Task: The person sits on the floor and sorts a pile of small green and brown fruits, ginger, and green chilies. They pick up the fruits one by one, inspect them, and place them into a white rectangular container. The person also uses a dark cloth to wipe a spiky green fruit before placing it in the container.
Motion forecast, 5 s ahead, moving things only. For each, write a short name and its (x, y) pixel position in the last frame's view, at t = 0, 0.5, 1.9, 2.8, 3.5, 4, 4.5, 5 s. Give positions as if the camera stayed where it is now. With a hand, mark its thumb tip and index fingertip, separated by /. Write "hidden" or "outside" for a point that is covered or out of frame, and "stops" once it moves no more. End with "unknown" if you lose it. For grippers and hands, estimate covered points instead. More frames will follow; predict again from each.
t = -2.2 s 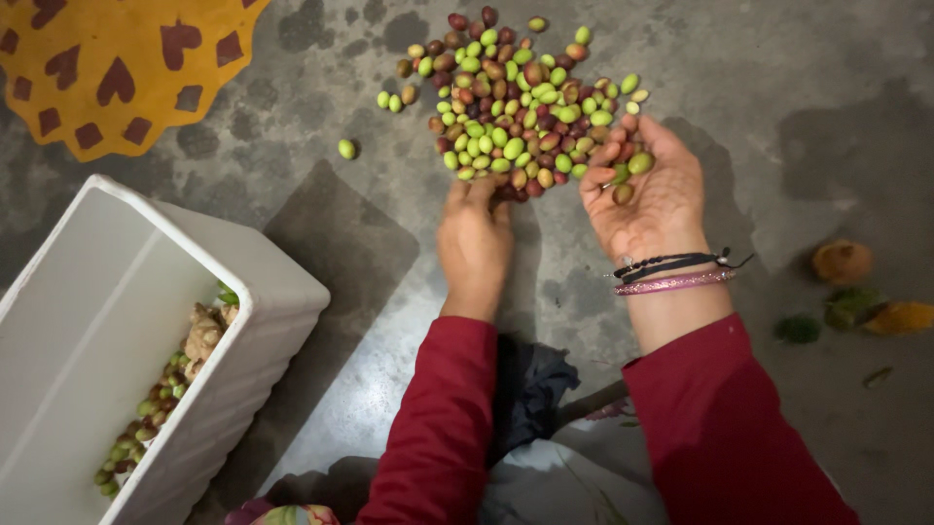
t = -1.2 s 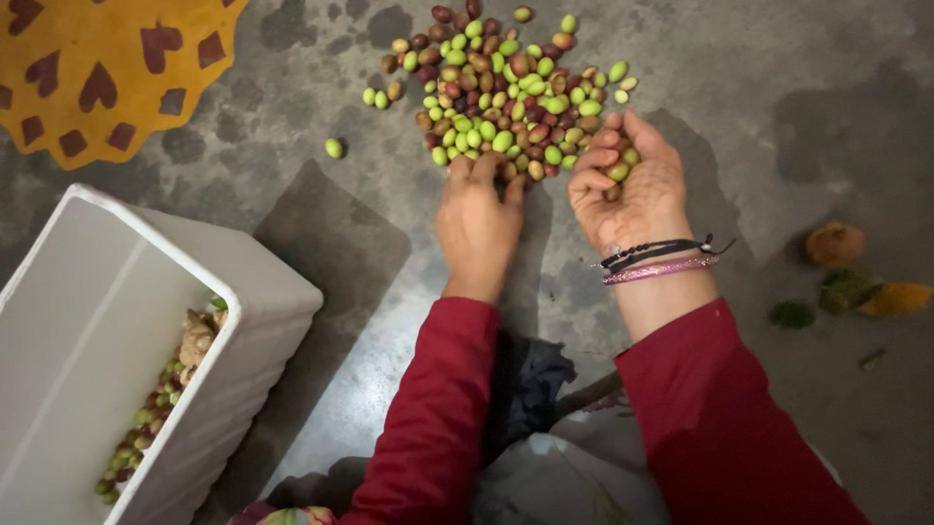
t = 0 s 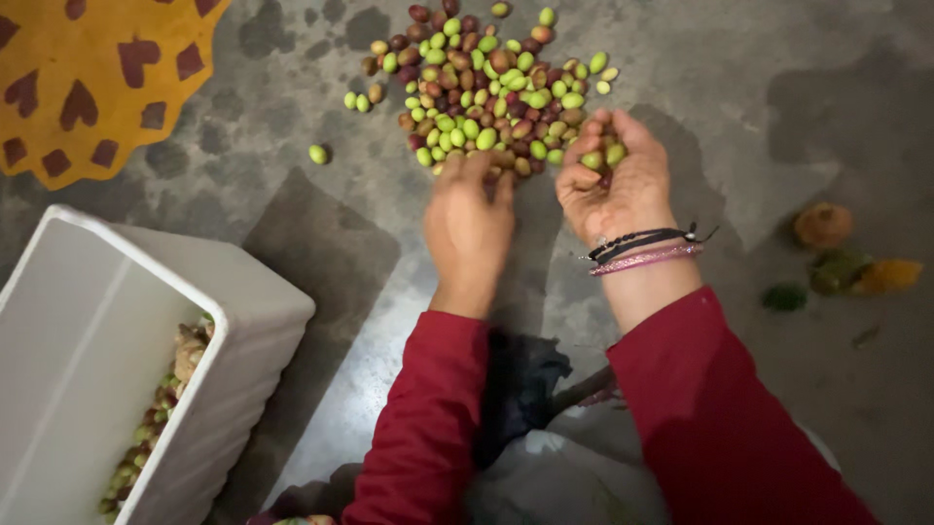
handful of small green and brown fruits: (603, 155) (603, 161) (611, 162) (611, 158) (605, 153) (602, 154) (604, 156) (566, 159)
left hand: (509, 172)/(499, 159) (519, 175)/(505, 153) (510, 188)/(495, 187) (456, 194)/(441, 185) (466, 191)/(445, 191) (465, 187)/(459, 184) (481, 182)/(463, 165) (552, 191)/(553, 145)
right hand: (617, 106)/(607, 117) (625, 110)/(612, 121) (630, 106)/(620, 123) (625, 97)/(617, 123) (616, 98)/(607, 118) (613, 96)/(603, 117) (615, 99)/(605, 121) (578, 121)/(559, 129)

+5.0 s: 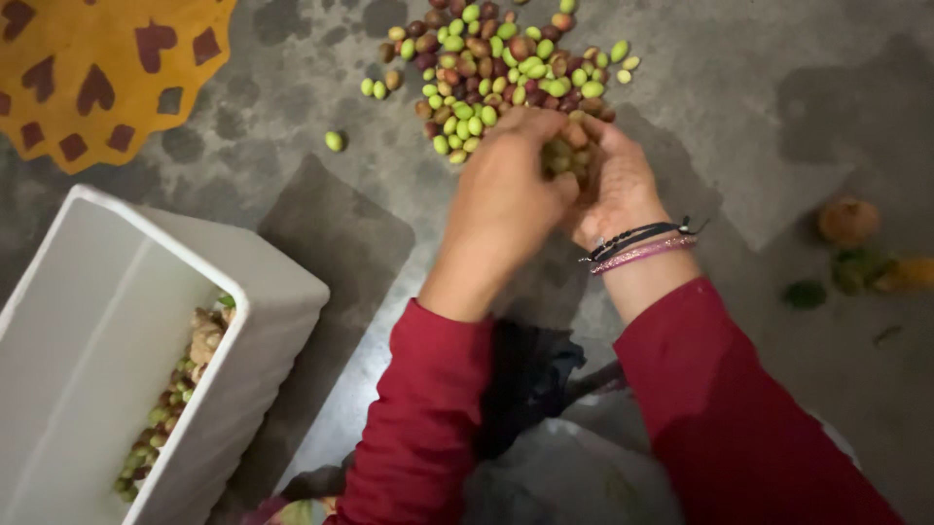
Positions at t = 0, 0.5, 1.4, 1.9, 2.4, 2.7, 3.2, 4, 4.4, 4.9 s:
handful of small green and brown fruits: (572, 150) (579, 172) (163, 432) hidden hidden hidden hidden hidden hidden hidden
small green oval fruit: hidden hidden hidden hidden hidden hidden hidden (491, 134) (423, 302) (379, 368)
left hand: (561, 178)/(562, 133) (417, 407)/(417, 384) (35, 458)/(46, 453) outside/(5, 466) (162, 390)/(153, 378) (270, 360)/(265, 351) (286, 362)/(278, 353) (293, 361)/(287, 354) (316, 349)/(311, 340) (341, 420)/(322, 374)
right hand: (584, 113)/(566, 120) (575, 121)/(566, 138) (107, 416)/(153, 399) (83, 401)/(114, 390) (528, 119)/(534, 112) (526, 148)/(521, 140) (472, 183)/(465, 167) (489, 150)/(497, 131) (424, 316)/(420, 283) (415, 353)/(415, 321)

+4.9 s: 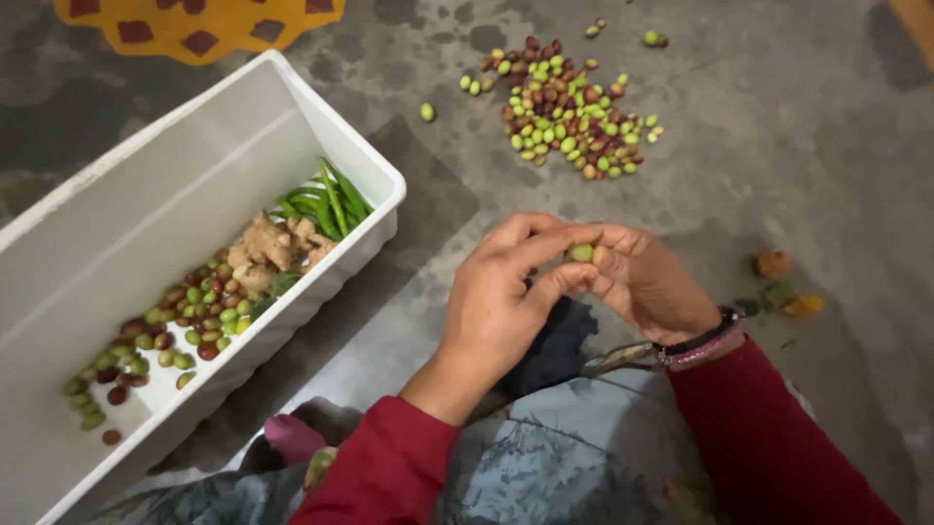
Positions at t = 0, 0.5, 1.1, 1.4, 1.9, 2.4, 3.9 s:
small green oval fruit: (581, 252) (574, 258) (566, 265) (534, 281) (570, 256) (573, 255) (667, 209)
left hand: (583, 271)/(590, 228) (563, 259)/(579, 248) (558, 251)/(554, 247) (535, 236)/(526, 227) (552, 252)/(549, 218) (558, 254)/(549, 217) (536, 270)/(560, 247)
right hand: (601, 252)/(562, 243) (608, 258)/(551, 241) (556, 281)/(565, 257) (533, 294)/(546, 267) (561, 270)/(575, 242) (563, 268)/(579, 247) (685, 178)/(689, 164)

